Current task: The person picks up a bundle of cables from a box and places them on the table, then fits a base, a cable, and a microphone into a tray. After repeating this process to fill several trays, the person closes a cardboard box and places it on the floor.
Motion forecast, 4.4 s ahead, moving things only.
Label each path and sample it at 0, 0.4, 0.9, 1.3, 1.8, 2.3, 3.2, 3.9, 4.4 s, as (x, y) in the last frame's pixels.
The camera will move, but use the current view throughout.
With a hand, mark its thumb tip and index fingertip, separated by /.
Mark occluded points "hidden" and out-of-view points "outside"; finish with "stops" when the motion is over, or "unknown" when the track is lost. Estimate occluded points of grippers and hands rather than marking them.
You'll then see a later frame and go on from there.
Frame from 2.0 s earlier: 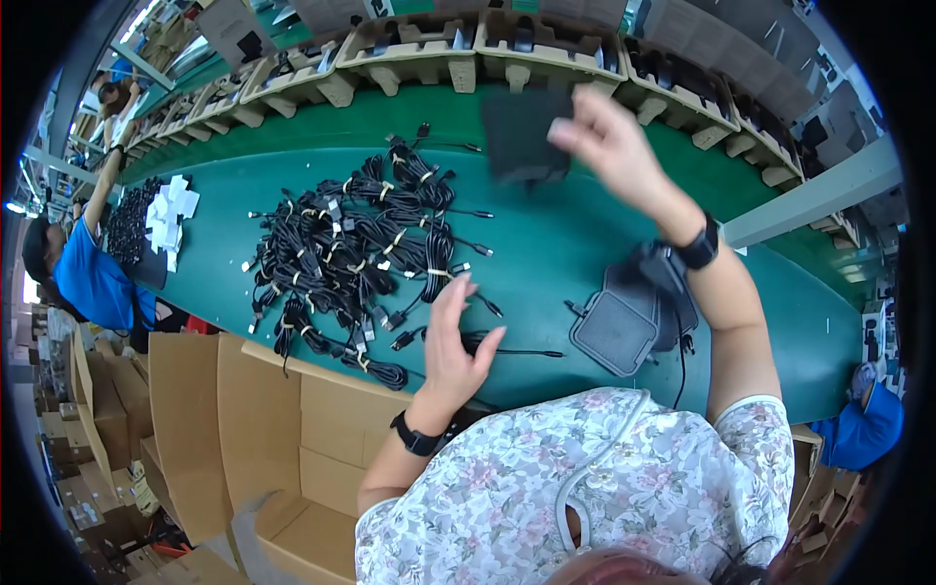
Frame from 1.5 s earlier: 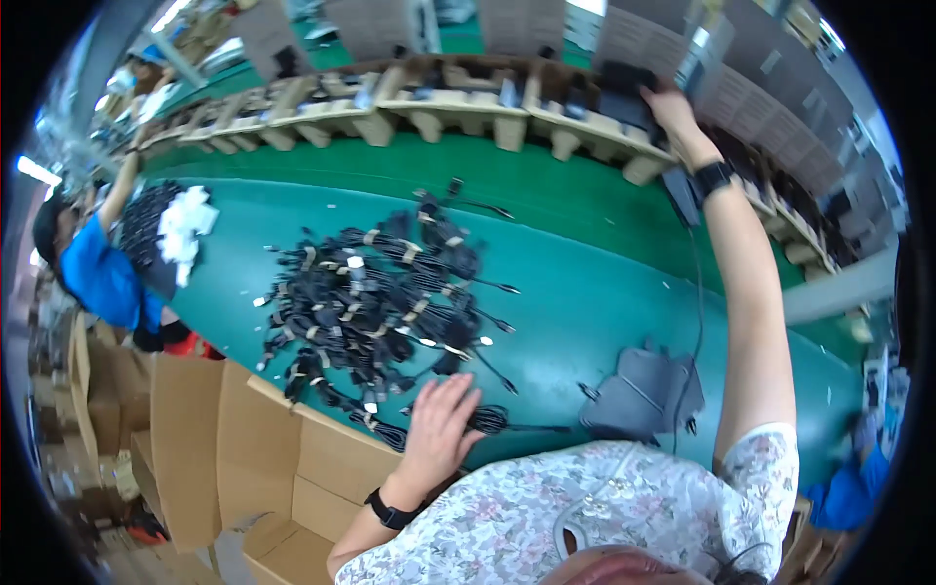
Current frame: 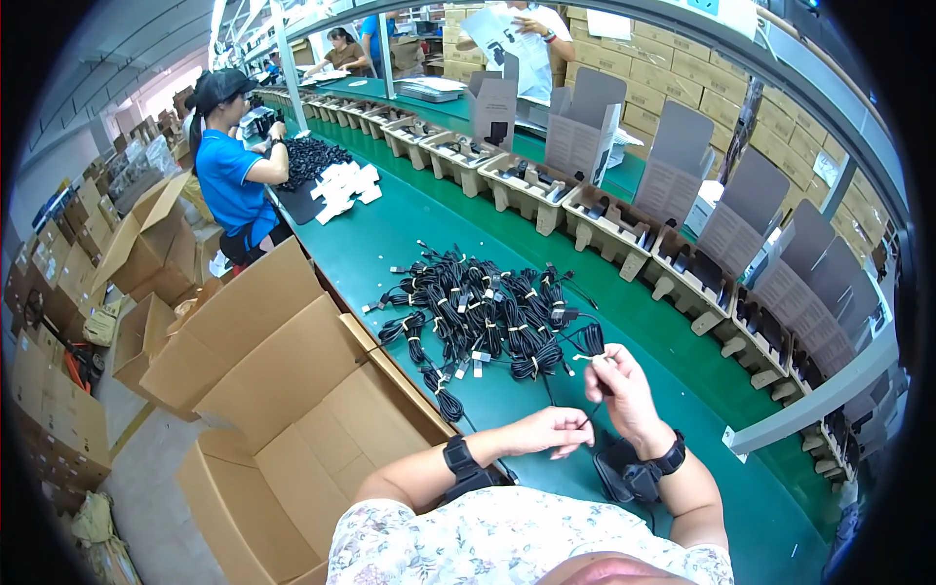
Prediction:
coiled black USB cable: (592, 348) (558, 413) (630, 312) (686, 256) (681, 255) hidden hidden (691, 266) (699, 273)
left hand: (583, 430)/(593, 428) (559, 402)/(565, 401) (543, 394)/(546, 377) (539, 395)/(543, 379) (538, 396)/(542, 380) (537, 394)/(541, 378) stops
right hand: (602, 359)/(603, 358) (558, 424)/(564, 402) (639, 332)/(638, 313) (699, 255)/(702, 244) (697, 235)/(698, 234) (678, 246)/(680, 245) (679, 258)/(680, 253) (705, 279)/(698, 261) (705, 285)/(704, 270)

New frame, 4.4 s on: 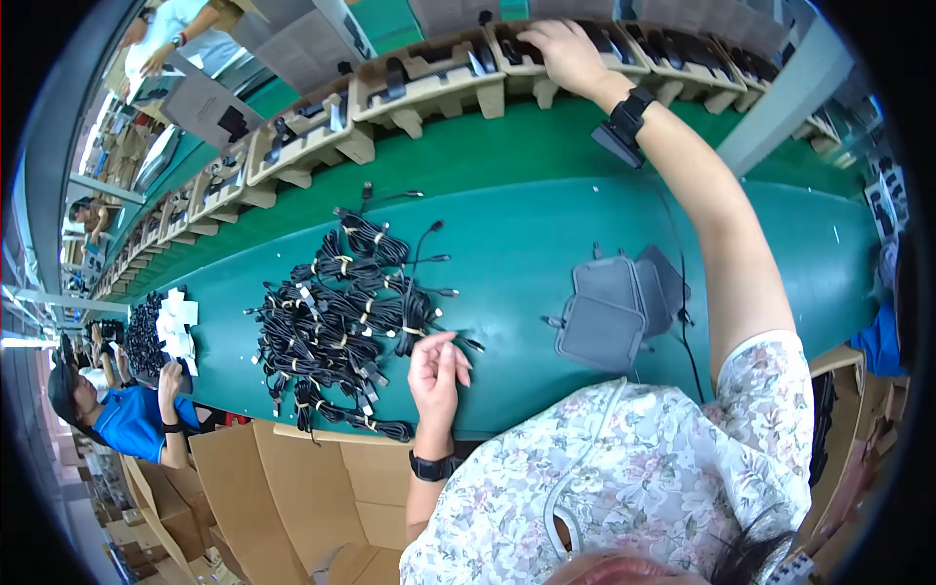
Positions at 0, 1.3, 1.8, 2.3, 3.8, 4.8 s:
dark square base plate: (600, 333) (511, 319) (453, 303) (489, 28) hidden (529, 47)
dark square base plate: (607, 284) (509, 346) (535, 348) stops
coiled black USB cable: (515, 48) (506, 101) stops
left hand: (449, 347)/(452, 335) (477, 353)/(443, 312) (471, 352)/(469, 331) (472, 351)/(473, 333) (460, 336)/(469, 313) (436, 340)/(455, 333)
right hand: (540, 52)/(523, 38) (498, 287)/(499, 276) (463, 282)/(466, 283) (497, 3)/outside (396, 327)/(386, 324) (415, 345)/(400, 327)

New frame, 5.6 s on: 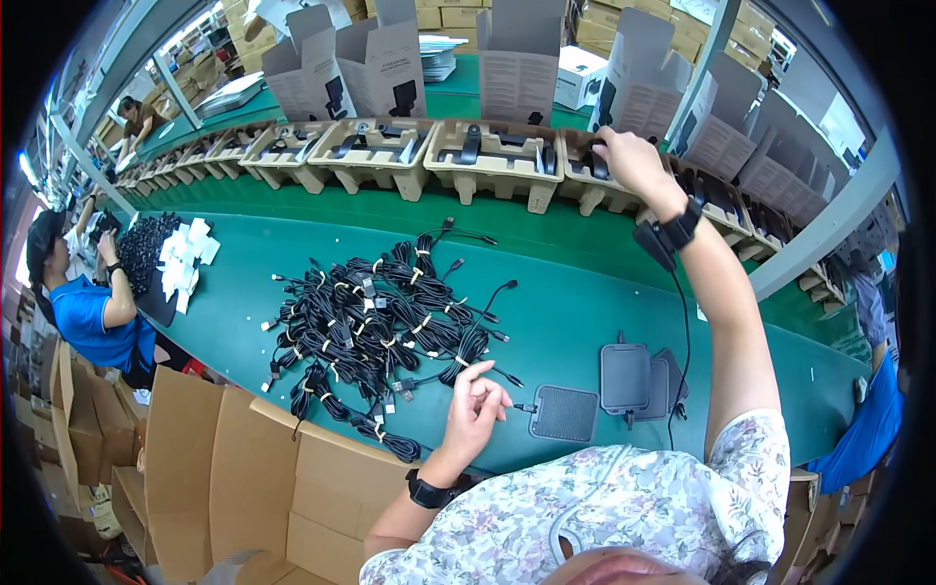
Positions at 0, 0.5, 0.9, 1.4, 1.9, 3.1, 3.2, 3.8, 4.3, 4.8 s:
dark square base plate: (563, 414) (563, 414) (563, 414) (563, 414) (552, 426) (582, 147) (568, 149) (583, 166) stops
coiled black USB cable: (598, 155) hidden hidden hidden hidden hidden hidden (511, 151) hidden hidden
coiled black USB cable: (423, 259) (423, 259) (423, 259) (423, 259) (423, 259) (423, 259) (423, 259) (423, 250) (404, 270) (470, 319)
left hand: (500, 393)/(491, 363) (498, 392)/(488, 363) (495, 393)/(488, 366) (485, 381)/(482, 357) (532, 409)/(534, 391) (498, 391)/(497, 377) (496, 392)/(494, 378) (500, 386)/(500, 373) (503, 368)/(509, 365) (491, 365)/(491, 356)
right hand: (597, 149)/(600, 138) (572, 131)/(576, 131) (577, 147)/(578, 144) (556, 293)/(560, 270) (567, 433)/(552, 385) (587, 106)/(579, 103) (568, 116)/(559, 113) (413, 252)/(441, 244) (407, 275)/(411, 258) (481, 324)/(471, 287)

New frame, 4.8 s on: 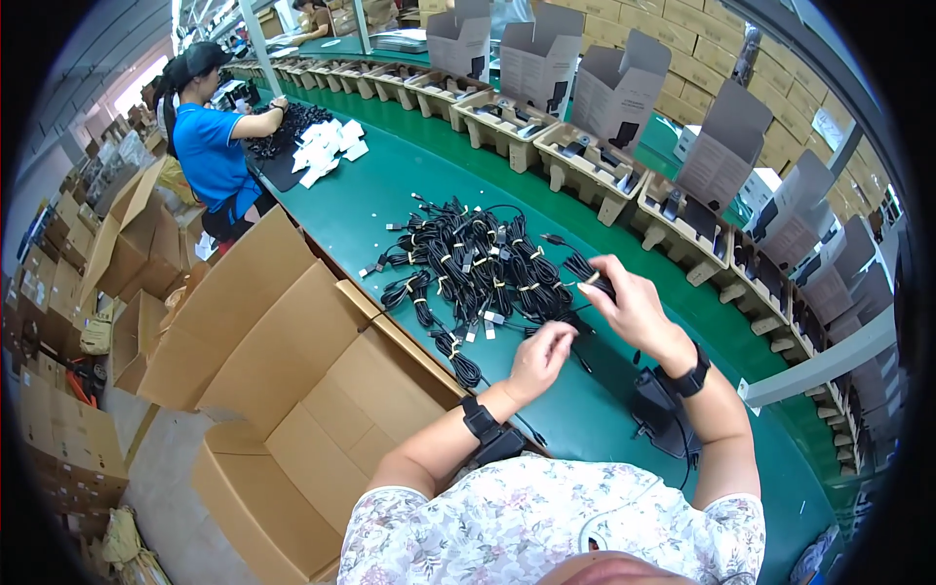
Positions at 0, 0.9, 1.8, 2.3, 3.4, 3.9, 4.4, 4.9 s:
dark square base plate: (666, 381) (666, 381) (666, 381) (666, 381) (666, 381) (666, 381) (666, 381) (653, 401)
coiled black USB cable: (591, 276) (591, 316) (581, 353) (691, 214) (675, 219) (688, 225) (706, 234) (706, 234)
left hand: (571, 341)/(574, 334) (572, 348)/(588, 338) (563, 353)/(569, 346) (561, 360)/(567, 352) (556, 365)/(562, 358) (554, 357)/(559, 353) (556, 357)/(560, 352) unknown
right hand: (585, 297)/(589, 265) (594, 320)/(592, 305) (571, 379)/(577, 349) (684, 229)/(693, 217) (677, 204)/(681, 200) (673, 215)/(673, 207) (667, 281)/(662, 263) (637, 394)/(636, 376)

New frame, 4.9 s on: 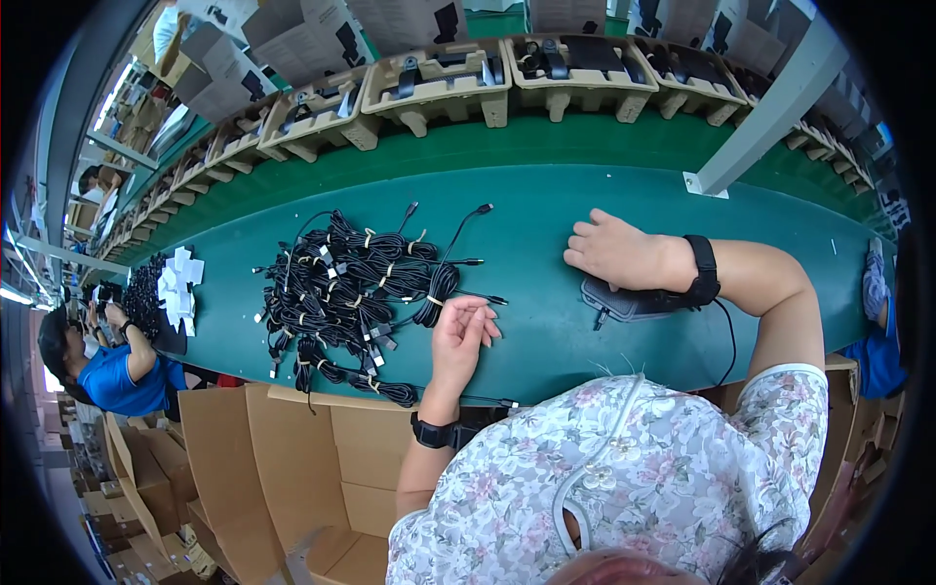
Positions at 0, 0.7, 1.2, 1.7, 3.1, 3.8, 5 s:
dark square base plate: (614, 292) (509, 178) (467, 46) (481, 64) stops
coiled black USB cable: hidden hidden hidden hidden (435, 317) (417, 52) (418, 83)
right hand: (599, 275)/(584, 258) (530, 168)/(542, 152) (480, 33)/(499, 36) (384, 216)/(391, 202) (465, 332)/(438, 305) (441, 53)/(455, 47) (432, 81)/(435, 77)

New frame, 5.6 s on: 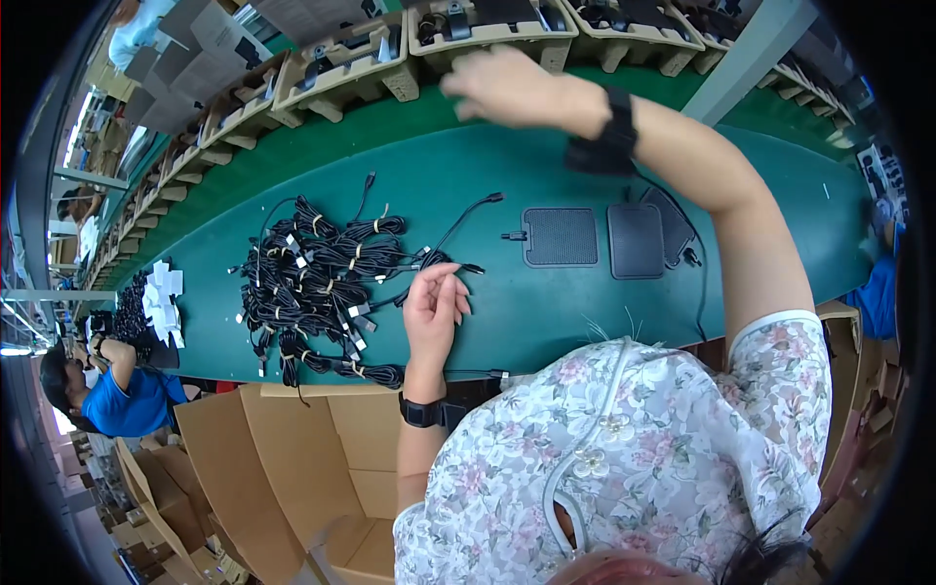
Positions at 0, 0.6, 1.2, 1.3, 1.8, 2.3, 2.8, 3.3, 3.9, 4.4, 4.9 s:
dark square base plate: (560, 237) (530, 231) (429, 277) (458, 279) outside (370, 2) (377, 17) stops
coiled black USB cable: hidden hidden hidden hidden hidden hidden (360, 209) (342, 232) (428, 265) (441, 312) (380, 134)
left hand: (453, 278)/(457, 266) (473, 281)/(476, 266) (455, 293)/(451, 270) (471, 293)/(469, 274) (473, 290)/(474, 277) (470, 283)/(474, 274) (469, 274)/(479, 273) (476, 275)/(479, 264) (401, 276)/(371, 271) (433, 283)/(456, 287) (415, 276)/(432, 263)
right hand: (469, 110)/(462, 86) (487, 221)/(491, 196) (460, 265)/(453, 238) (453, 260)/(448, 232) outside (348, 62)/(362, 46) (366, 216)/(373, 191) (332, 231)/(337, 202) (438, 273)/(400, 249) (426, 300)/(384, 293) (392, 146)/(379, 126)

